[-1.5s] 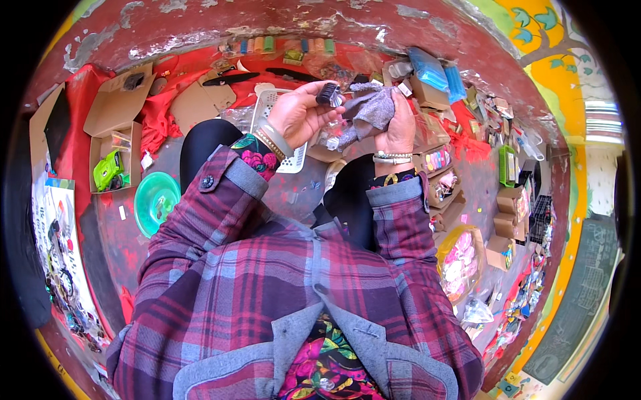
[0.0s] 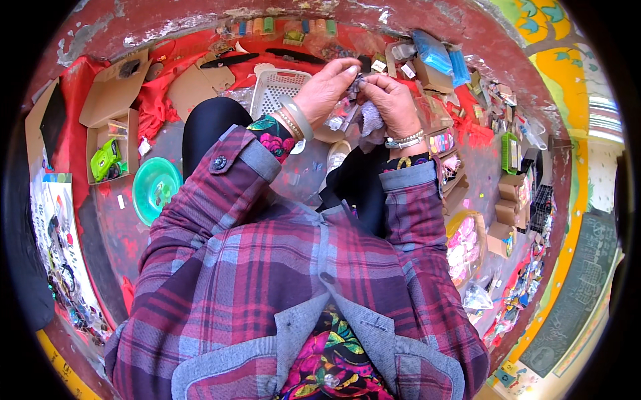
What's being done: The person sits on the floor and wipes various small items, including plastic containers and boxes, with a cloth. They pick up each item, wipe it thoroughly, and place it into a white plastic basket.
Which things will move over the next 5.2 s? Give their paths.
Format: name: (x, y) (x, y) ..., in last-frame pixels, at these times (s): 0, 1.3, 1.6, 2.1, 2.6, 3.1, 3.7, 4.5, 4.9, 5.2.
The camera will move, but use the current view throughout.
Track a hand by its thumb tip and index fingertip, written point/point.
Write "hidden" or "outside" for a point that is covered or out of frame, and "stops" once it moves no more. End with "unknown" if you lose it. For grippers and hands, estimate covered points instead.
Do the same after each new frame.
purple-gray cloth: (371, 120) (382, 213) (362, 209) (386, 186) (383, 129) (336, 86) (365, 85) (366, 109) (379, 126) (378, 134)
white card with ornate hair clip: hidden hidden hidden (391, 160) (361, 79) (349, 75) (336, 71) (342, 61) (360, 108) hidden
left hand: (353, 67)/(362, 65) (307, 64)/(321, 67) (315, 74)/(327, 79) (320, 76)/(332, 83) (346, 66)/(363, 66) (336, 68)/(351, 68) (323, 61)/(336, 57) (322, 54)/(331, 48) (312, 54)/(325, 52) (314, 57)/(328, 56)
right hand: (363, 83)/(358, 85) (382, 199)/(383, 196) (364, 198)/(370, 195) (395, 166)/(393, 166) (375, 88)/(369, 91) (346, 59)/(348, 51) (395, 62)/(388, 55) (361, 69)/(357, 69) (370, 104)/(369, 104) (346, 120)/(347, 121)

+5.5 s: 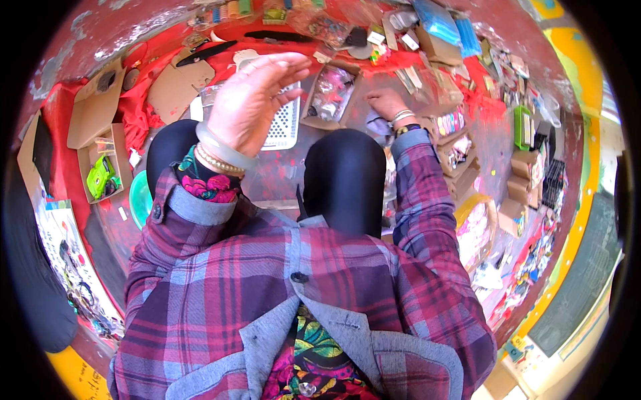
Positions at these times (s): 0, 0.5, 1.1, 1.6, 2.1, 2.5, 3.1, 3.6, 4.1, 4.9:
purple-gray cloth: (378, 126) hidden hidden hidden hidden hidden (367, 184) (364, 186) (381, 196) (367, 171)
left hand: (277, 63)/(299, 55) (281, 67)/(300, 63) (299, 74)/(312, 76) (297, 75)/(310, 77) (297, 76)/(311, 77) (294, 76)/(309, 78) (289, 79)/(303, 80) (297, 79)/(310, 80) (304, 79)/(320, 81) (294, 51)/(346, 72)
right hand: (370, 99)/(365, 97) (388, 186)/(384, 182) (374, 185)/(379, 186) (372, 187)/(380, 190) (364, 183)/(373, 186) (361, 183)/(369, 187) (368, 175)/(374, 182) (366, 175)/(366, 178) (384, 183)/(384, 189) (335, 118)/(333, 113)

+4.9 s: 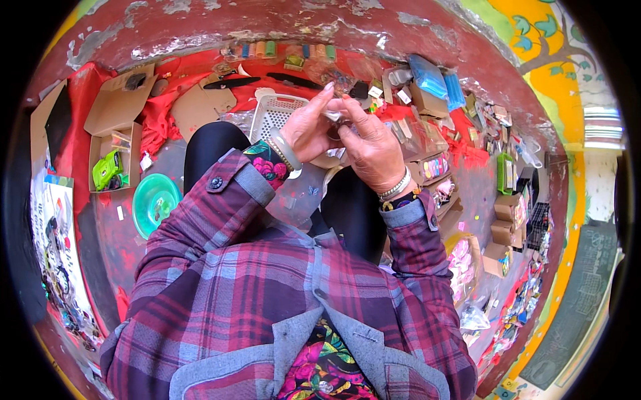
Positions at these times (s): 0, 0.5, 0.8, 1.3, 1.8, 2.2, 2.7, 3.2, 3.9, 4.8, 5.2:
purple-gray cloth: (362, 198) (346, 131) (347, 142) (346, 137) (340, 91) (341, 97) (355, 105) (363, 138) (355, 134) (359, 124) (362, 118)
small card with jeweled hair clip: (333, 114) (326, 79) (329, 87) (316, 90) (323, 96) (329, 100) (336, 106) (343, 108) hidden hidden hidden
brown hair clip: (339, 128) (330, 97) (330, 116) (319, 115) hidden hidden hidden hidden hidden (325, 132) (316, 112)
left hand: (326, 84)/(358, 104) (313, 81)/(333, 81) (316, 83)/(334, 84) (307, 86)/(323, 89) (326, 96)/(337, 100) (331, 102)/(342, 101) (334, 98)/(343, 100) (336, 100)/(344, 108) (296, 93)/(317, 104) (312, 87)/(350, 97) (311, 85)/(326, 77)
right hand: (348, 135)/(348, 130) (342, 100)/(341, 91) (341, 114)/(342, 105) (340, 111)/(342, 106) (344, 101)/(352, 80) (342, 93)/(345, 89) (367, 99)/(367, 87) (362, 101)/(357, 102) (349, 113)/(352, 115) (328, 95)/(325, 86) (365, 90)/(358, 87)

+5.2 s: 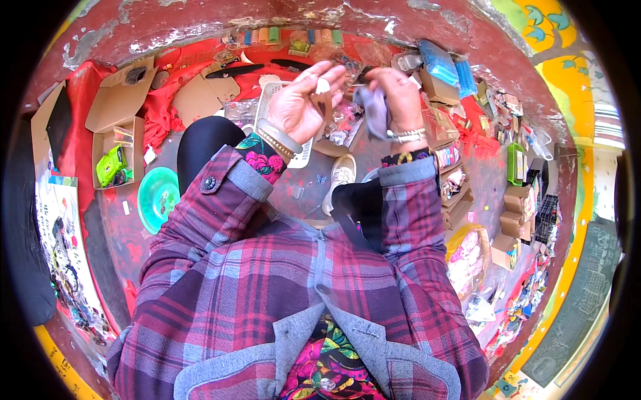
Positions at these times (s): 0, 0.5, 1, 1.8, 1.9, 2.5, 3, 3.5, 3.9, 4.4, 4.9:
purple-gray cloth: (373, 108) (380, 131) (359, 145) (458, 197) (440, 213) (371, 213) (367, 209) (365, 202) (385, 204) (416, 160) (371, 132)
brown hair clip: (322, 102) (363, 93) hidden hidden hidden hidden hidden hidden hidden hidden hidden
cloud-shaped card with glittery barrette: hidden hidden hidden hidden hidden hidden hidden hidden (385, 183) (398, 95) (333, 65)
card of pastel hair clips: hidden hidden hidden hidden hidden hidden (374, 185) (372, 183) (396, 180) (427, 99) (362, 97)
left hand: (317, 73)/(333, 65) (302, 62)/(322, 64) (300, 65)/(321, 70) (306, 70)/(325, 75) (306, 73)/(323, 79) (309, 82)/(324, 89) (312, 87)/(326, 92) (310, 91)/(321, 96) (323, 93)/(334, 100) (370, 95)/(390, 90) (306, 65)/(337, 62)
right hand: (375, 78)/(368, 76) (369, 105)/(367, 107) (357, 126)/(366, 125) (477, 177)/(467, 170) (456, 195)/(453, 187) (375, 197)/(378, 201) (374, 196)/(375, 201) (374, 192)/(375, 197) (398, 195)/(396, 194) (431, 124)/(429, 117) (384, 116)/(393, 110)

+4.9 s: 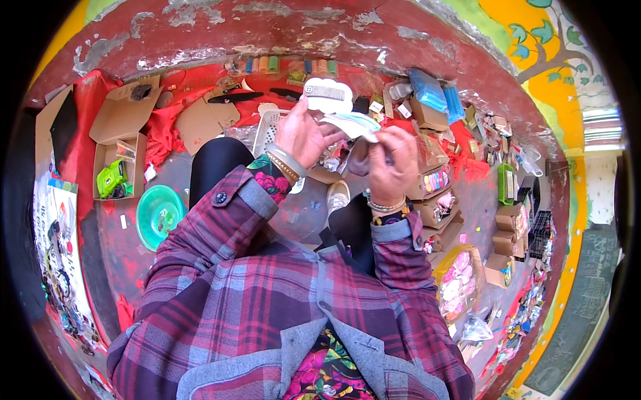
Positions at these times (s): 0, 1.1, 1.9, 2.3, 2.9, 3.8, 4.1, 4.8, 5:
purple-gray cloth: (361, 155) (393, 131) (341, 101) (404, 121) (361, 141) (350, 170) (349, 191) (332, 169) (330, 180)
cloud-shaped card with glittery barrette: (327, 95) (341, 108) (334, 114) (349, 125) (343, 102) (345, 147) (341, 151) (333, 160) (331, 162)
card of pastel hair clips: (353, 124) (329, 148) (332, 148) (325, 160) (320, 146) (302, 136) (310, 138) (306, 144) (304, 145)
left hand: (303, 95)/(331, 92) (323, 106)/(340, 104) (329, 110)/(342, 109) (339, 123)/(350, 128) (326, 104)/(340, 108) (305, 90)/(322, 96) (310, 90)/(327, 96) (312, 96)/(328, 102) (309, 98)/(326, 102)
right hand: (372, 141)/(380, 135) (420, 111)/(417, 105) (359, 108)/(360, 98) (426, 107)/(421, 104) (369, 124)/(367, 114) (360, 147)/(361, 150) (355, 165)/(357, 166) (343, 154)/(346, 152) (339, 160)/(340, 157)

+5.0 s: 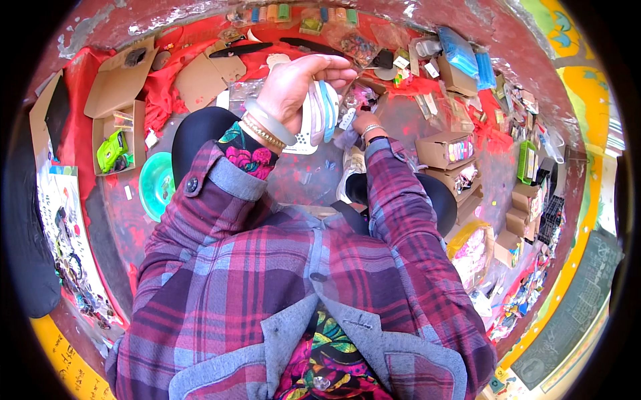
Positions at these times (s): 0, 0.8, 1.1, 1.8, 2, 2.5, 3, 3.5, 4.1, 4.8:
purple-gray cloth: (347, 139) hidden hidden (357, 134) (359, 118) (340, 61) (345, 66) (381, 76) (356, 117) (384, 114)
card of pastel hair clips: (319, 112) (317, 115) (327, 101) (332, 88) (345, 66) (356, 80) (365, 94) (374, 107) (344, 59) (339, 63)
left hand: (327, 55)/(348, 61) (321, 62)/(343, 66) (309, 43)/(342, 47) (286, 27)/(345, 30) (319, 41)/(353, 38) (318, 47)/(357, 50) (329, 53)/(371, 54) (363, 86)/(383, 87) (312, 44)/(334, 35) (316, 47)/(344, 40)
right hand: (357, 118)/(359, 114) (345, 129)/(347, 126) (351, 110)/(352, 107) (360, 95)/(350, 91) (367, 81)/(357, 77) (342, 100)/(338, 72) (348, 71)/(349, 55) (391, 55)/(383, 52) (371, 71)/(363, 68) (418, 65)/(405, 65)

